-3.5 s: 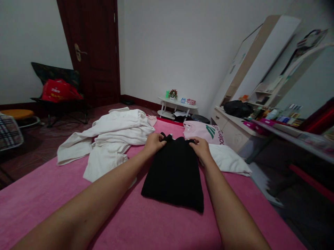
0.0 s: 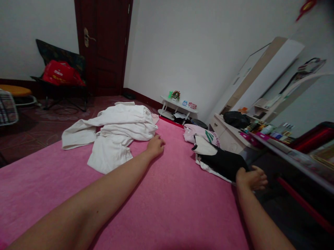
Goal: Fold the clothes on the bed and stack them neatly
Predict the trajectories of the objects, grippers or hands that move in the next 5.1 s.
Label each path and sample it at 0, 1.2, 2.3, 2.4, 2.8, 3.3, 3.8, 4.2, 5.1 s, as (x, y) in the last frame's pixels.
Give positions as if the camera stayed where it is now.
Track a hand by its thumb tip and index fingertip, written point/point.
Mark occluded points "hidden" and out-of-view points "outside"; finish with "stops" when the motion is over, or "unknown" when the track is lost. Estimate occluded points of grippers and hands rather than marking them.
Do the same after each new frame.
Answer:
white long-sleeved top with brown buttons: (119, 127) (119, 127) (123, 128) (123, 128) (125, 122) (149, 148) (149, 159) (149, 159) (158, 145)
left hand: (163, 146)/(165, 144) (163, 146)/(165, 144) (139, 125)/(131, 110) (137, 122)/(134, 115) (141, 113)/(139, 114) (189, 174)/(191, 168) (157, 147)/(157, 135) (151, 139)/(152, 140) (154, 115)/(155, 112)
right hand: (242, 164)/(250, 162) (207, 153)/(209, 149) (170, 151)/(170, 146) (170, 152)/(170, 147) (170, 147)/(169, 145) (186, 145)/(184, 142) (170, 153)/(170, 145) (160, 157)/(161, 151) (187, 153)/(183, 144)

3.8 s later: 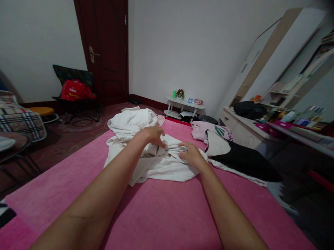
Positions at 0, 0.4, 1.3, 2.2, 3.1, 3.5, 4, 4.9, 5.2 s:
white long-sleeved top with brown buttons: (159, 161) (159, 161) (166, 147) (201, 145) (167, 146) (171, 151) (180, 169) (173, 154) (172, 154)
left hand: (165, 148)/(164, 136) (158, 141)/(159, 143) (158, 118)/(159, 115) (200, 161)/(205, 135) unknown
right hand: (179, 154)/(179, 145) (169, 158)/(170, 152) (195, 152)/(190, 143) (223, 124)/(222, 130) (178, 159)/(182, 143) (186, 165)/(183, 160) (221, 149)/(208, 145) (185, 154)/(181, 153) (185, 154)/(182, 153)

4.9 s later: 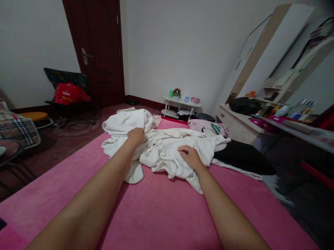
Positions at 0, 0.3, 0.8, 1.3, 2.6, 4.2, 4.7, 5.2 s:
white long-sleeved top with brown buttons: (170, 153) (170, 153) (173, 154) (170, 155) (175, 152) (170, 180) (168, 185) (171, 171)
left hand: (145, 139)/(143, 135) (150, 132)/(149, 134) (163, 139)/(170, 135) (139, 167)/(152, 147) (153, 156)/(161, 152) unknown
right hand: (181, 153)/(178, 152) (182, 153)/(178, 152) (182, 153)/(178, 151) (180, 154)/(177, 152) (192, 186)/(189, 181) (237, 229)/(222, 229) (188, 165)/(182, 161) (181, 136)/(183, 130)

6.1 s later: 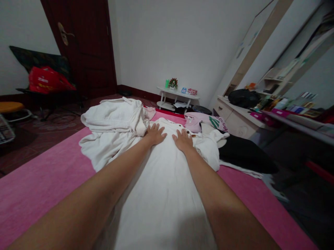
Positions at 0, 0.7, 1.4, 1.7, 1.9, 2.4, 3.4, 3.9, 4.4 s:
white long-sleeved top with brown buttons: (164, 181) (158, 193) (158, 193) (158, 193) (155, 195) (150, 190) (149, 194) (151, 192) (160, 193)
left hand: (167, 134)/(164, 128) (159, 145)/(159, 136) (161, 150)/(161, 141) (160, 150)/(161, 141) (156, 147)/(160, 144) (138, 120)/(134, 107) (116, 183)/(113, 166) (74, 230)/(91, 215) (124, 235)/(118, 221)
right hand: (173, 135)/(178, 130) (183, 184)/(181, 165) (176, 143)/(179, 135) (174, 139)/(179, 134) (165, 140)/(166, 134) (168, 140)/(167, 135) (161, 144)/(161, 141) (165, 138)/(168, 129) (179, 129)/(179, 127)

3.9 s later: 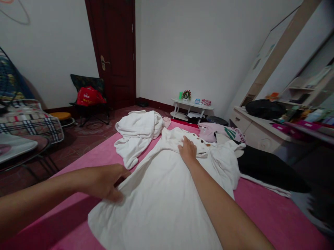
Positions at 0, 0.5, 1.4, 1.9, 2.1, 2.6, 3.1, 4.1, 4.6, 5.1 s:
white long-sleeved top with brown buttons: (171, 189) (180, 188) (184, 181) (183, 175) (183, 175) (185, 188) (188, 192) stops
left hand: (121, 202)/(129, 196) (158, 206)/(153, 198) (178, 156)/(177, 151) (178, 157)/(178, 149) (179, 158)/(179, 152) (182, 163)/(180, 152) (188, 178)/(185, 163) (182, 150)/(182, 144) stops
right hand: (181, 146)/(183, 137) (194, 138)/(194, 136) (185, 135)/(183, 130) (187, 137)/(185, 133) (180, 135)/(176, 133) (179, 141)/(182, 137) (192, 149)/(188, 142) (197, 157)/(199, 160) (196, 162)/(199, 143) (266, 129)/(271, 126)

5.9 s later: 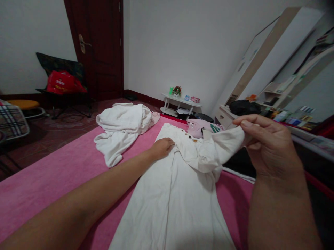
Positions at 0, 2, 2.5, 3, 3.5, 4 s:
white long-sleeved top with brown buttons: (175, 186) (182, 172) (183, 173) (184, 171) (181, 184) (176, 182)
left hand: (173, 146)/(175, 147) (177, 136)/(174, 136) (177, 131)/(177, 128) (173, 129)/(174, 125) (177, 148)/(178, 142) (178, 146)/(179, 145)
right hand: (240, 125)/(237, 123) outside (136, 213)/(133, 204) (134, 212)/(135, 201) (159, 164)/(155, 163) (210, 147)/(216, 148)

